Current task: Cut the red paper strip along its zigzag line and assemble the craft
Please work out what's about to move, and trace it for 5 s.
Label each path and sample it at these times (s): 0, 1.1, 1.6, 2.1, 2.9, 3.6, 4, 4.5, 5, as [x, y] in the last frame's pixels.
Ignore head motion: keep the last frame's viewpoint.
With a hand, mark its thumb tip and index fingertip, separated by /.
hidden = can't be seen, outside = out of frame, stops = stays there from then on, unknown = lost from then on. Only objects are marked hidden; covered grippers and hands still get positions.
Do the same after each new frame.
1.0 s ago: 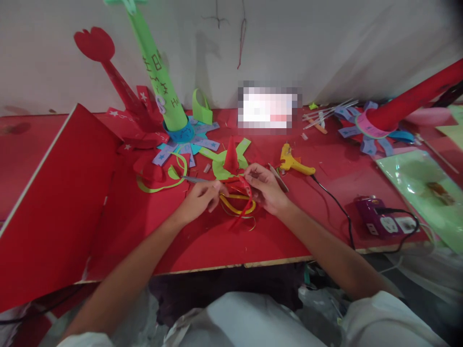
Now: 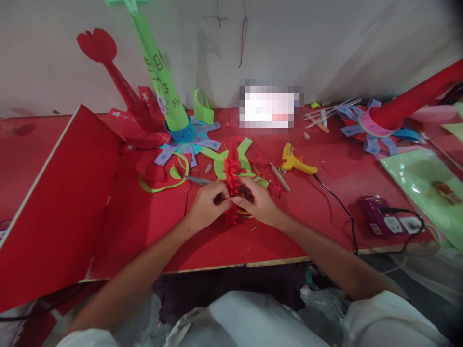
red zigzag paper strip: [232, 191] [237, 187] [234, 191] [234, 201] [230, 196] [246, 171] [245, 168] [237, 167] [235, 161]
left hand: [234, 197]/[224, 202] [233, 188]/[221, 191] [232, 188]/[225, 183] [238, 193]/[226, 196] [225, 182]/[217, 180] [216, 173]/[218, 167] [225, 183]/[219, 176] [216, 176]/[207, 167] [210, 169]/[201, 174]
right hand: [230, 198]/[230, 186] [240, 182]/[240, 182] [236, 186]/[237, 183] [232, 195]/[235, 199] [240, 195]/[228, 195] [246, 174]/[251, 172] [255, 167]/[262, 168] [257, 164]/[264, 169] [260, 162]/[269, 168]

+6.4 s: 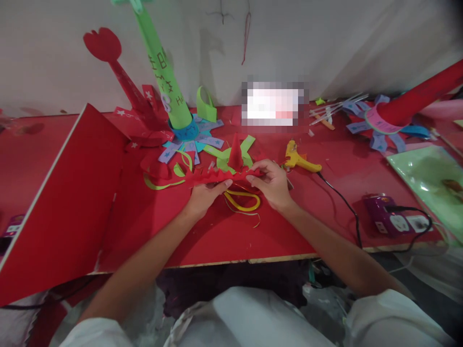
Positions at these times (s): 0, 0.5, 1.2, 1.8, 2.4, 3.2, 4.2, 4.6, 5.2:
red zigzag paper strip: [224, 176] [234, 178] [235, 163] [238, 175] [241, 196] [240, 200] [242, 198] [241, 196] [241, 194]
left hand: [234, 181]/[223, 182] [235, 179]/[229, 184] [219, 168]/[212, 173] [215, 170]/[210, 181] [222, 185]/[222, 187] [243, 193]/[236, 197] [240, 192]/[237, 197] stops
right hand: [245, 176]/[251, 171] [241, 179]/[245, 183] [262, 161]/[268, 165] [263, 167]/[264, 167] [263, 178]/[260, 179] [240, 191]/[243, 189] [239, 190]/[240, 185] [240, 188]/[239, 182] [241, 186]/[240, 182]

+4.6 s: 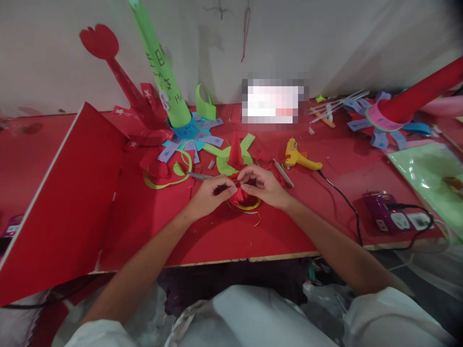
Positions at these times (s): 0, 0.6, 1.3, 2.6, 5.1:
red zigzag paper strip: [241, 195] [241, 192] [237, 182] [232, 161] [234, 166]
left hand: [238, 188]/[234, 194] [240, 189]/[236, 193] [233, 179]/[227, 184] [212, 167]/[206, 165] [222, 151]/[230, 150]
right hand: [239, 187]/[239, 181] [241, 185]/[240, 180] [246, 176]/[240, 173] [257, 156]/[259, 155] [243, 149]/[233, 148]

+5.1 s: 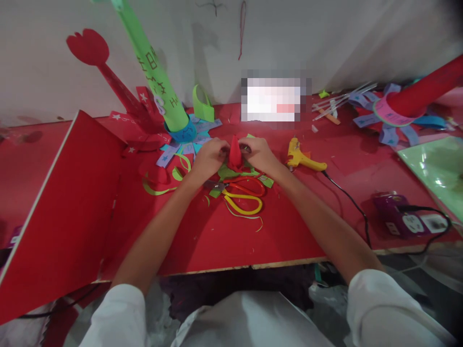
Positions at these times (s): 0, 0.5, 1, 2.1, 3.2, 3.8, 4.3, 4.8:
red zigzag paper strip: [235, 169] [244, 175] [245, 185] [240, 176] [273, 180] [268, 182] [266, 182] [264, 186]
scissors with yellow and red handles: [237, 193] [237, 193] [237, 193] [237, 193] [245, 193] [225, 196] [184, 183] [161, 200]
left hand: [222, 154]/[230, 153] [225, 169]/[219, 168] [239, 187]/[233, 187] [213, 167]/[218, 154] [242, 195]/[247, 191] [239, 207]/[245, 204] [180, 213]/[194, 218] [169, 186]/[178, 164]
right hand: [244, 152]/[233, 151] [260, 149]/[256, 152] [247, 172]/[248, 172] [266, 157]/[260, 156] [294, 144]/[292, 148] [288, 152]/[286, 150] [285, 150]/[283, 151] [276, 150]/[276, 155]

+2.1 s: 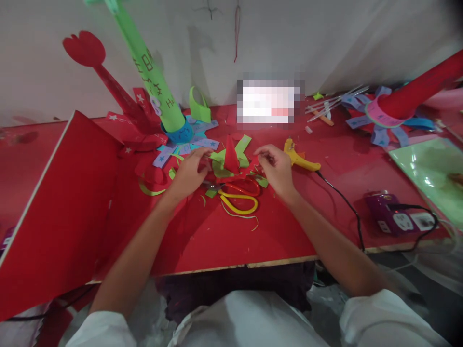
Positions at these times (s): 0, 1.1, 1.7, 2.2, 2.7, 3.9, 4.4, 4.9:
red zigzag paper strip: [235, 176] [267, 180] [263, 182] [261, 182] [258, 186] [251, 188] [231, 170] [226, 169]
scissors with yellow and red handles: [232, 194] [239, 193] [220, 196] [180, 183] [156, 199] [148, 191] stops
red paper cone on green spoked base: [231, 159] [231, 159] [231, 159] [231, 159] [231, 159] [213, 136] [231, 166] [231, 164]
left hand: [209, 167]/[214, 154] [237, 194]/[242, 191] [234, 206]/[240, 204] [176, 213]/[190, 218] [164, 186]/[172, 164] [221, 133]/[217, 125] [238, 165]/[235, 151] [191, 158]/[207, 163]
right hand: [260, 157]/[255, 157] [287, 145]/[286, 148] [281, 152]/[280, 150] [278, 150]/[277, 152] [270, 151]/[270, 155] [269, 153]/[267, 160] [264, 158]/[265, 157] [254, 157]/[258, 160]

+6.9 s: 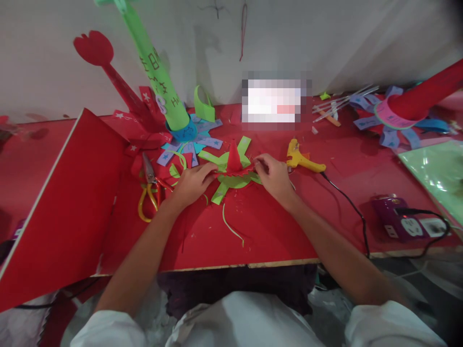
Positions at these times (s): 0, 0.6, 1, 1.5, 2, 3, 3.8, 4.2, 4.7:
left hand: [211, 175]/[217, 170] [216, 177]/[221, 176] [217, 176]/[218, 176] [220, 178]/[217, 179] [218, 180]/[222, 184] [213, 170]/[220, 161] [222, 170]/[225, 172] [219, 169]/[224, 168] [228, 170]/[230, 171]
right hand: [255, 162]/[253, 165] [257, 161]/[256, 166] [258, 158]/[258, 165] [260, 157]/[258, 162] [259, 156]/[257, 159] [256, 165]/[249, 164] [246, 167]/[240, 151] [235, 168]/[235, 160] [236, 172]/[236, 159]

